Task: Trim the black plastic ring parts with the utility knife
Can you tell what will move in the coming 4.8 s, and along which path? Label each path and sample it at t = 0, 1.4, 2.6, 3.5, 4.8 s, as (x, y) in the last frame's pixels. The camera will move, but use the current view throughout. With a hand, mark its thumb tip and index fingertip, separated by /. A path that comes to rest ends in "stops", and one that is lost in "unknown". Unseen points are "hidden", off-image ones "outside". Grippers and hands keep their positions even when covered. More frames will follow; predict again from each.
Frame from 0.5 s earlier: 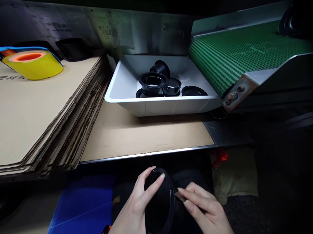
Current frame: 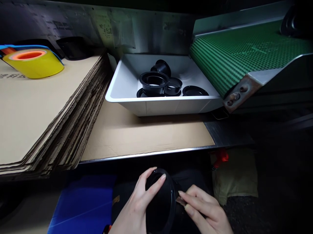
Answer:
utility knife: (183, 203) (188, 210) (182, 201) (182, 208) (182, 205)
left hand: (160, 208)/(165, 177) (177, 233)/(159, 169) (164, 207)/(168, 176) outside/(167, 177) outside/(166, 173)
right hand: (187, 205)/(177, 192) (180, 219)/(177, 196) (186, 203)/(175, 190) (188, 210)/(177, 197) (188, 211)/(177, 199)

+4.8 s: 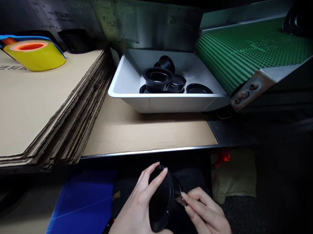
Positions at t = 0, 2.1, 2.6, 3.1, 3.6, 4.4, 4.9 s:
black plastic flanged ring: (163, 198) (164, 193) (167, 202) (162, 199) (161, 198) (160, 193) (162, 190)
utility knife: (183, 203) (176, 211) (197, 195) (182, 198) (179, 207) (178, 204) (180, 199)
left hand: outside/(168, 170) (179, 228)/(161, 165) (170, 223)/(171, 179) (157, 184)/(162, 175) outside/(166, 173) outside/(164, 168) (178, 231)/(162, 165)
right hand: (189, 209)/(179, 197) (186, 208)/(176, 198) (185, 207)/(176, 185) (184, 201)/(175, 188) (185, 209)/(176, 197) (185, 206)/(176, 195) (186, 203)/(176, 191)

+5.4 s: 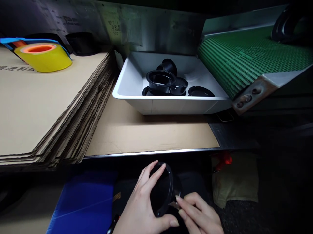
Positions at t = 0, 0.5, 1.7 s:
black plastic flanged ring: (164, 190) (163, 189) (166, 201)
utility knife: (177, 206) (179, 199) (187, 193)
left hand: (180, 228)/(164, 166) (178, 220)/(162, 165) outside/(166, 174)
right hand: (186, 208)/(176, 197) (186, 203)/(177, 192) (189, 194)/(180, 182)

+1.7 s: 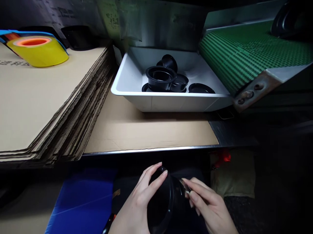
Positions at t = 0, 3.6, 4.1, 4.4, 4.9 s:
black plastic flanged ring: (165, 199) (109, 120) stops
black plastic flanged ring: (286, 21) hidden hidden (157, 176) (159, 179)
utility knife: (186, 190) hidden hidden hidden (166, 180)

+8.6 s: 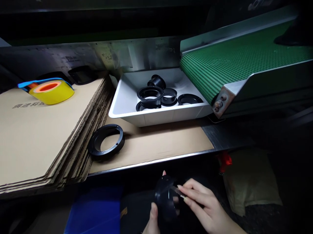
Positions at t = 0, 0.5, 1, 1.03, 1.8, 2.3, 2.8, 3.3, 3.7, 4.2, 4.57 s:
black plastic flanged ring: (169, 198) (170, 206) (169, 198) (168, 199) (172, 206) (172, 201) (171, 203) (167, 194) (176, 204) (167, 207) (168, 209)
utility knife: (180, 194) (175, 209) (181, 191) (181, 191) (178, 213) (183, 196) (176, 206) (193, 206) (196, 199) (191, 191) (184, 202)
left hand: (150, 198)/(160, 177) (161, 180)/(183, 186) (150, 201)/(173, 184) (151, 205)/(172, 184) (161, 182)/(189, 196) (151, 197)/(170, 178) (155, 178)/(175, 175) (158, 191)/(156, 168) (176, 225)/(162, 177) (165, 206)/(169, 183) (171, 221)/(170, 182)
right hand: (188, 199)/(176, 189) (188, 208)/(174, 208) (187, 198)/(177, 185) (187, 198)/(177, 185) (191, 213)/(176, 207) (191, 202)/(178, 189) (188, 209)/(173, 205) (185, 227)/(178, 197) (185, 195)/(184, 205) (190, 194)/(178, 188) (187, 205)/(177, 193)

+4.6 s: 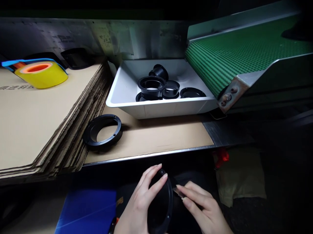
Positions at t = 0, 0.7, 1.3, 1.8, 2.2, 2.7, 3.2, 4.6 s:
black plastic flanged ring: (164, 200) (162, 196) (163, 193) (163, 191) (169, 202) (164, 202) stops
utility knife: (181, 194) (177, 203) (174, 210) (176, 204) (198, 201) (183, 197) (182, 201) (184, 198)
left hand: (167, 212)/(168, 175) (174, 230)/(166, 171) (174, 223)/(164, 169) (176, 219)/(163, 167) outside/(166, 170) (158, 196)/(167, 178) outside/(169, 177) outside/(167, 176)
right hand: (184, 198)/(174, 186) (185, 206)/(174, 195) (185, 209)/(173, 201) (184, 206)/(173, 197) (182, 208)/(178, 190) (186, 200)/(177, 187) (187, 207)/(177, 192) (183, 204)/(175, 192)

